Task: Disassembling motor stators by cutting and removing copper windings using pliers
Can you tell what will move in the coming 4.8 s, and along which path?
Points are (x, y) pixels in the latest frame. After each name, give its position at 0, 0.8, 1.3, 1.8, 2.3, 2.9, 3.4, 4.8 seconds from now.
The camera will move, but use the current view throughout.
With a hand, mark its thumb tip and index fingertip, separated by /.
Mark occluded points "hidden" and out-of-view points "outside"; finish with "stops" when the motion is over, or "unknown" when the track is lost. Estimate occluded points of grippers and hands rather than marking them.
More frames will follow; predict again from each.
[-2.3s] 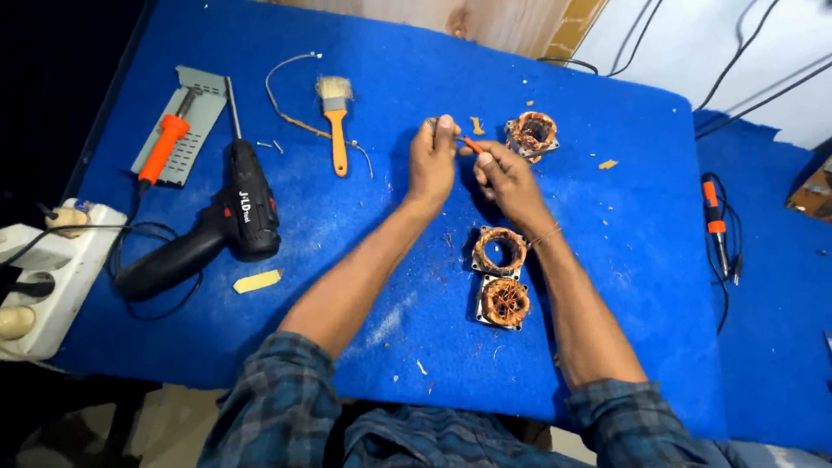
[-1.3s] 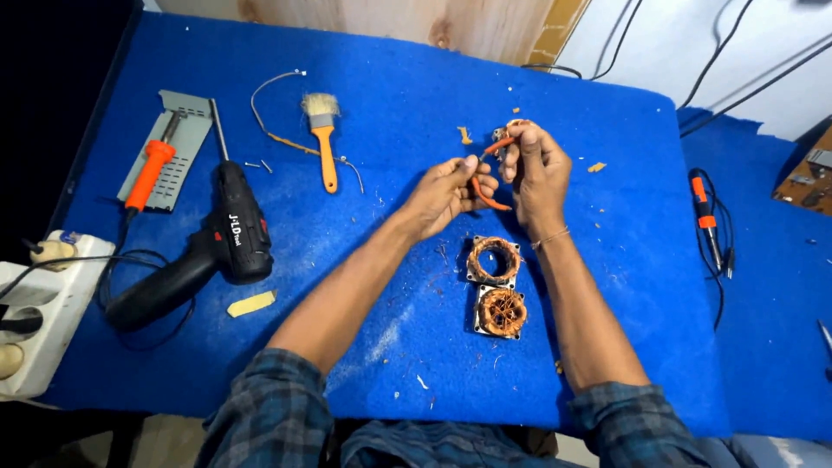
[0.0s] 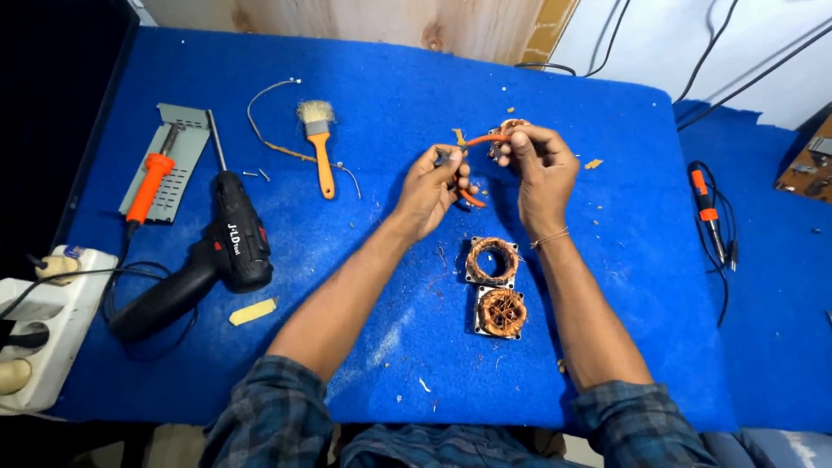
orange-handled cutting pliers: (463, 159) (465, 168) (464, 165) (467, 165) (477, 171) (467, 174) (466, 180) (447, 175)
left hand: (460, 153)/(463, 152) (469, 155)/(482, 161) (463, 153)/(470, 158) (463, 154)/(471, 162) (462, 149)/(496, 163) (455, 146)/(449, 193) (456, 146)/(458, 188) (436, 144)/(437, 162)
right hand: (515, 132)/(516, 129) (523, 131)/(519, 140) (514, 136)/(509, 138) (507, 140)/(507, 139) (520, 132)/(513, 130) (504, 161)/(499, 154) (504, 178)/(487, 193) (466, 182)/(462, 196)

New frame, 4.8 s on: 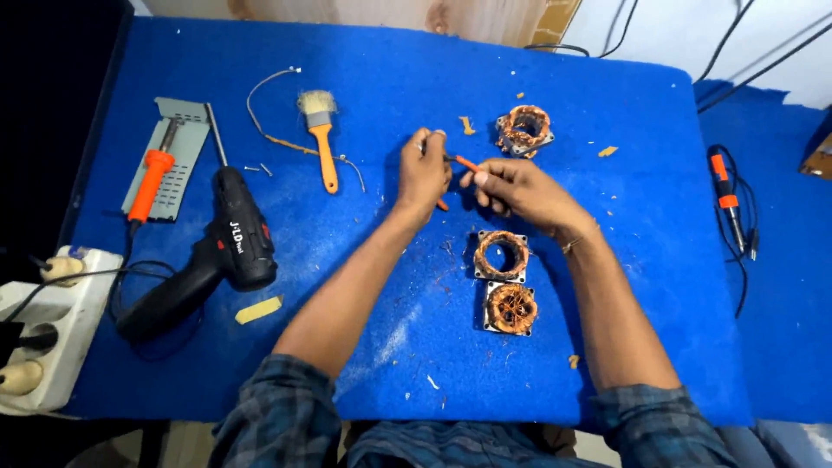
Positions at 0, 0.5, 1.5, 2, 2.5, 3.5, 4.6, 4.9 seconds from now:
orange-handled cutting pliers: (452, 166) (454, 163) (439, 158) (432, 157) (436, 155) (466, 151) (489, 166) (466, 159)
left hand: (440, 133)/(441, 152) (438, 140)/(441, 157) (419, 126)/(420, 137) (413, 126)/(413, 137) (418, 121)/(417, 136) (462, 129)/(476, 155) (485, 154)/(502, 172) (458, 142)/(478, 154)
right hand: (472, 175)/(468, 189) (474, 161)/(459, 166) (465, 169)/(455, 179) (459, 170)/(457, 193) (462, 171)/(458, 193) (514, 134)/(499, 128) (542, 123)/(512, 119) (522, 132)/(499, 126)

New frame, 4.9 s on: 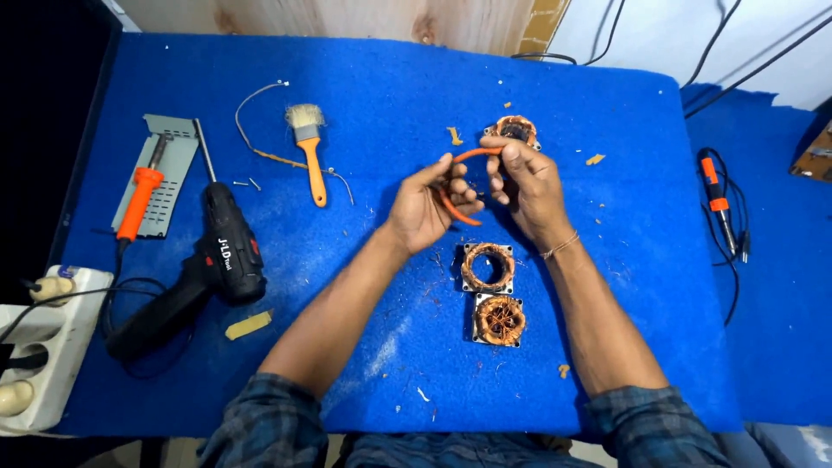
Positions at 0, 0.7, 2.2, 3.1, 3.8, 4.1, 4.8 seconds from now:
orange-handled cutting pliers: (454, 174) (440, 168) (436, 169) (444, 172) (437, 170) stops
left hand: (446, 157)/(465, 169) (436, 152)/(431, 181) (409, 127)/(420, 182) (437, 154)/(431, 191) (435, 153)/(417, 183) (438, 157)/(428, 188) (437, 153)/(418, 184)
right hand: (508, 147)/(485, 141) (479, 159)/(462, 159) (463, 178)/(454, 160) (464, 175)/(458, 167) (466, 176)/(460, 173) (467, 174)/(465, 175) (466, 181)/(459, 172)

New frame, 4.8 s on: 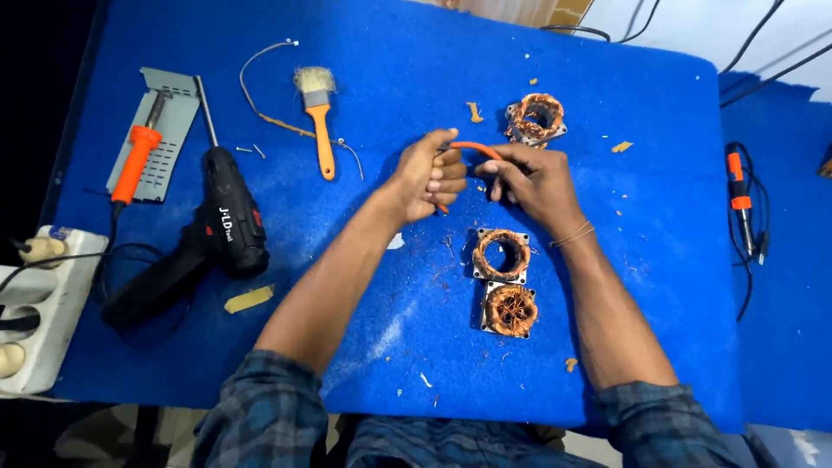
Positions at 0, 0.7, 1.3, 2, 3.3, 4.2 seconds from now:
orange-handled cutting pliers: (454, 151) (455, 152) (440, 141) (446, 144) (441, 116) (475, 144)
left hand: (455, 130)/(433, 163) (446, 112)/(446, 163) (428, 113)/(456, 148) (439, 113)/(460, 151) (439, 113)/(455, 116) (493, 155)/(481, 152)
right hand: (485, 162)/(478, 153) (484, 158)/(481, 145) (461, 187)/(461, 192) (470, 180)/(465, 188) (521, 136)/(544, 93) (523, 140)/(561, 88)

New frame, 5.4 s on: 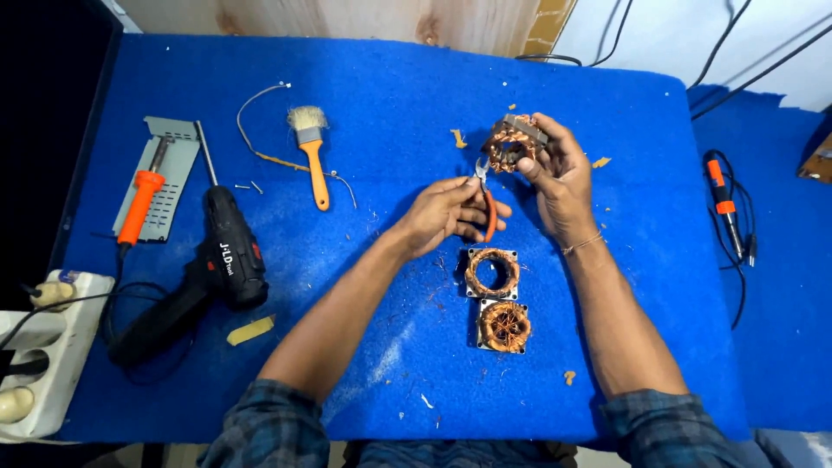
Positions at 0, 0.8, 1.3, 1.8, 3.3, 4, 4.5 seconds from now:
orange-handled cutting pliers: (484, 195) (477, 200) (477, 202) (474, 202) (469, 206) (464, 210) (462, 211)
copper-wound motor stator: (515, 143) (505, 148) (501, 151) stops
left hand: (476, 179)/(485, 201) (472, 174)/(468, 200) (473, 172)/(459, 201) (471, 170)/(455, 198) (474, 175)/(456, 201) (474, 178)/(488, 207) (469, 178)/(488, 207)
right hand: (516, 160)/(539, 114) (506, 166)/(528, 117) (499, 172)/(523, 123) (501, 170)/(525, 122) (503, 170)/(522, 123) stops

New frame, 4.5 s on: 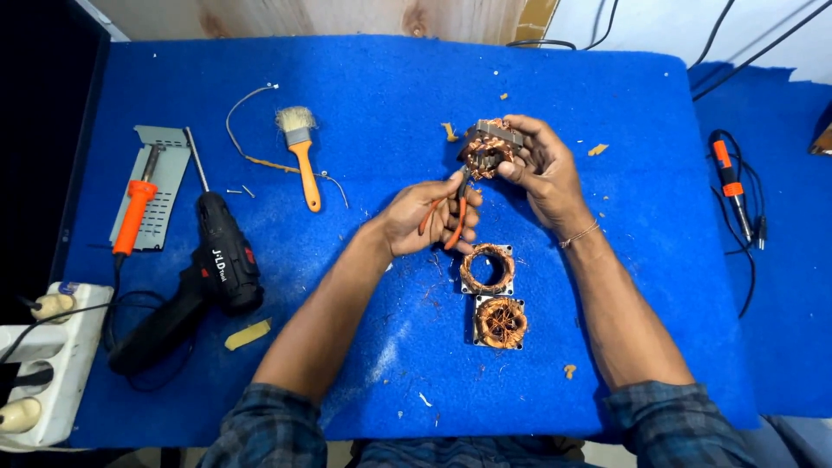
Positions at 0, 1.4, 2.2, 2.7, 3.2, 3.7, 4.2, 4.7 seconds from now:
left hand: (459, 173)/(480, 202) (471, 178)/(484, 202) (471, 177)/(482, 201) (467, 178)/(478, 207) (467, 181)/(487, 201) (464, 177)/(479, 199) (468, 180)/(481, 189) (459, 178)/(490, 177)

